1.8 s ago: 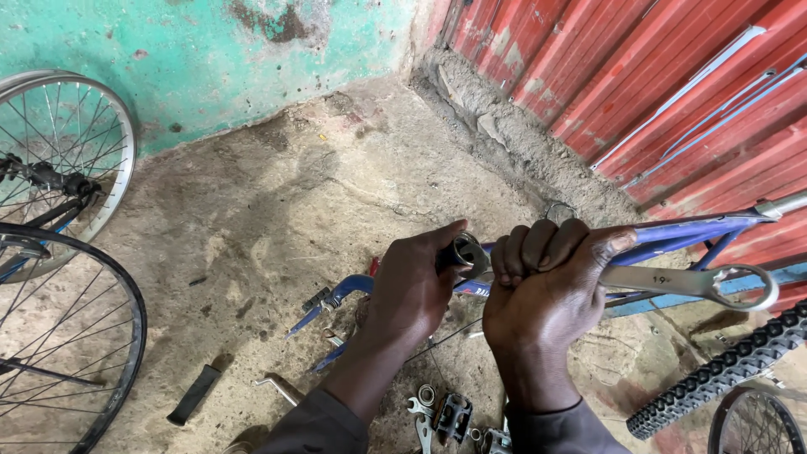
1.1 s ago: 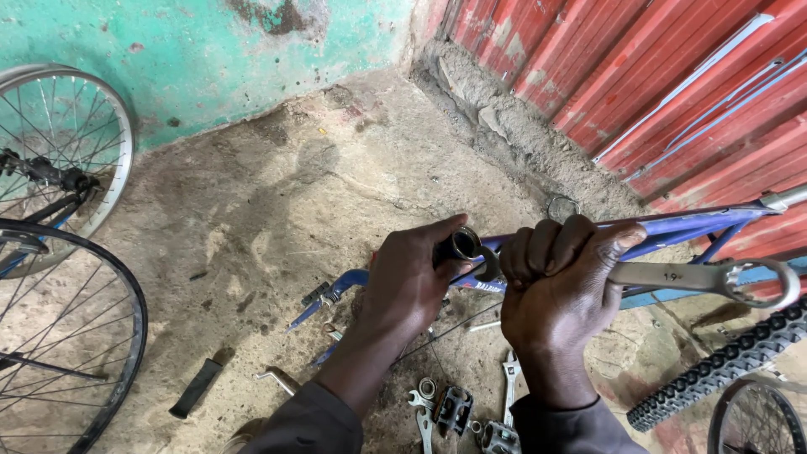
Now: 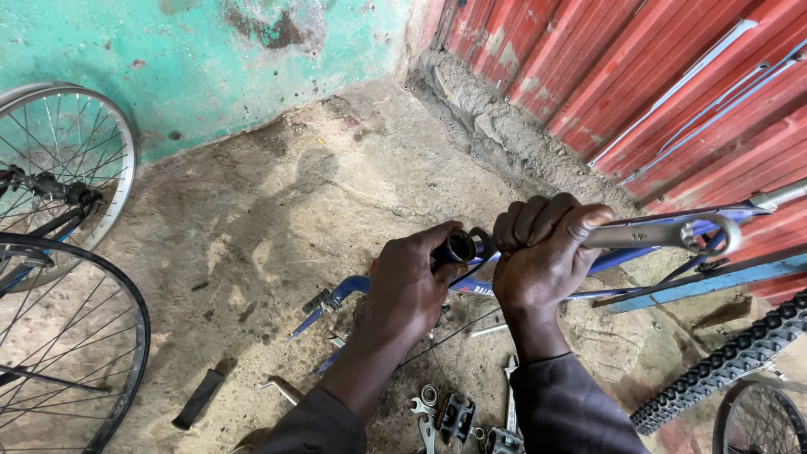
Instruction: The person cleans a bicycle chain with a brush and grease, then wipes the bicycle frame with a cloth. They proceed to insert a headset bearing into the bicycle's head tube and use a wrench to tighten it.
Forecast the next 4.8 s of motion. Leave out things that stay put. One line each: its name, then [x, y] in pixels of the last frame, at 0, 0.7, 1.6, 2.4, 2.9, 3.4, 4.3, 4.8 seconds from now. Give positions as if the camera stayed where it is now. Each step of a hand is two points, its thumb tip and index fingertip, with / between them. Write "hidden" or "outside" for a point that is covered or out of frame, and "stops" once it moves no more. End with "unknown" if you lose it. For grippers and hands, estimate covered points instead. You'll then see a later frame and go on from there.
large silver combination wrench: [603, 236] [622, 191] [609, 180] [580, 188] [575, 200] [586, 198] [582, 210] [579, 219]
right hand: [607, 207]/[539, 241] [649, 163]/[587, 186] [591, 170]/[585, 166] [548, 188]/[544, 179] [485, 229]/[508, 219] [493, 227]/[516, 220] [483, 219]/[508, 218] [476, 221]/[500, 222]

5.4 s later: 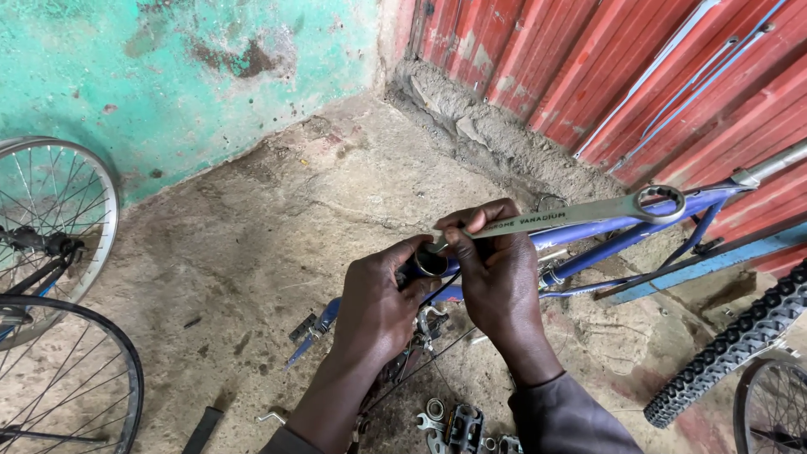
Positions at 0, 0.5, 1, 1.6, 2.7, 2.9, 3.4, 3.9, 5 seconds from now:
large silver combination wrench: [549, 219] [559, 205] [540, 218] [537, 211] [537, 215] [527, 213] [504, 227] [740, 228] [537, 217]
left hand: [443, 280]/[439, 237] [440, 283]/[434, 240] [442, 284]/[436, 243] [442, 284]/[438, 245] [433, 285]/[434, 241] [431, 284]/[434, 246] [422, 280]/[416, 251] unknown
right hand: [445, 228]/[467, 228] [467, 225]/[482, 221] [448, 234]/[450, 225] [442, 243]/[441, 234] [447, 234]/[448, 225] [451, 238]/[455, 226] [446, 239]/[444, 231] [673, 194]/[677, 189] [457, 238]/[451, 235]

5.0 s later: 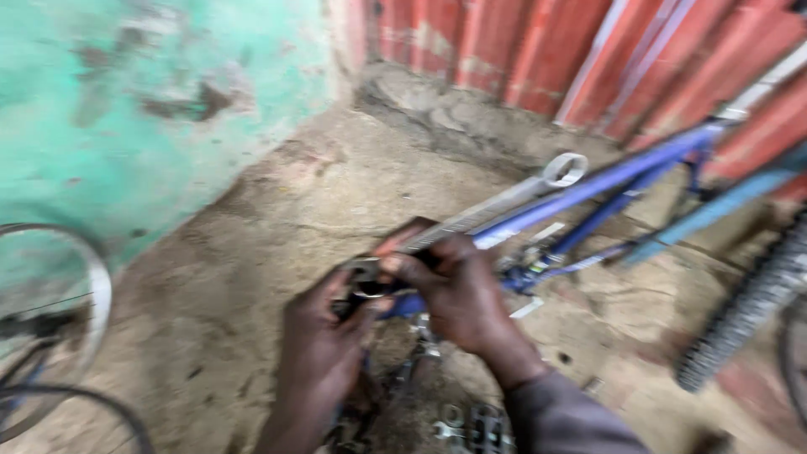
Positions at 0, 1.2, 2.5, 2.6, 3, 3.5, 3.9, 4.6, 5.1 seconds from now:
large silver combination wrench: [469, 217] [422, 218] [385, 214] [375, 242] [388, 222] [432, 197] [465, 203] [434, 227] [392, 295]
left hand: [389, 298]/[377, 264] [368, 301]/[363, 258] [372, 304]/[364, 267] [373, 302]/[368, 269] [377, 302]/[377, 274] [390, 303]/[378, 261] [395, 297]/[352, 235] [388, 315]/[386, 309] [336, 424]/[320, 443]
right hand: [384, 258]/[379, 256] [369, 273]/[376, 270] [383, 264]/[371, 258] [377, 270]/[369, 269] [379, 274]/[364, 279] [397, 256]/[389, 267] [407, 235]/[399, 238] [435, 240]/[428, 231] [392, 308]/[379, 303]

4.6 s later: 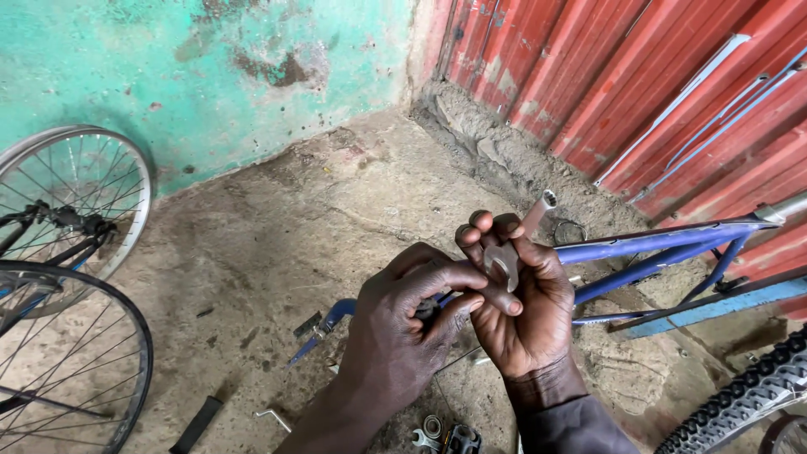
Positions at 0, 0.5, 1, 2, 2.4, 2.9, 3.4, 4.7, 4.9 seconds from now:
large silver combination wrench: [521, 235] [487, 276] [441, 303] [596, 281] [536, 262] [545, 260] [543, 237] [555, 235] [553, 235]
left hand: [479, 291]/[480, 285] [430, 361]/[423, 368] [356, 402]/[350, 411] [402, 316]/[386, 313] [429, 300]/[420, 244] [422, 300]/[412, 246] [419, 299]/[412, 250] [435, 287]/[431, 247] [434, 287]/[432, 248]
right hand: [518, 246]/[514, 237] [485, 287]/[474, 280] [433, 314]/[420, 308] [535, 273]/[513, 276] [461, 258]/[446, 267] [466, 254]/[454, 263] [473, 251]/[462, 280] [483, 244]/[465, 250] [484, 245]/[466, 251]

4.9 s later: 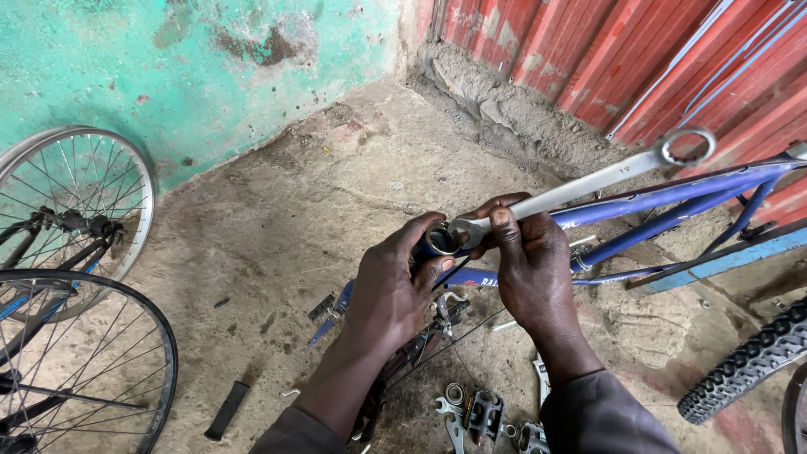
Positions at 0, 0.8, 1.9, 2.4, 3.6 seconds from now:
large silver combination wrench: [570, 190] [573, 188] [579, 187] [594, 188] [578, 204]
right hand: [497, 207]/[478, 215] [500, 206]/[482, 214] [500, 208]/[484, 215] [496, 205]/[494, 200] [475, 214]/[475, 213]

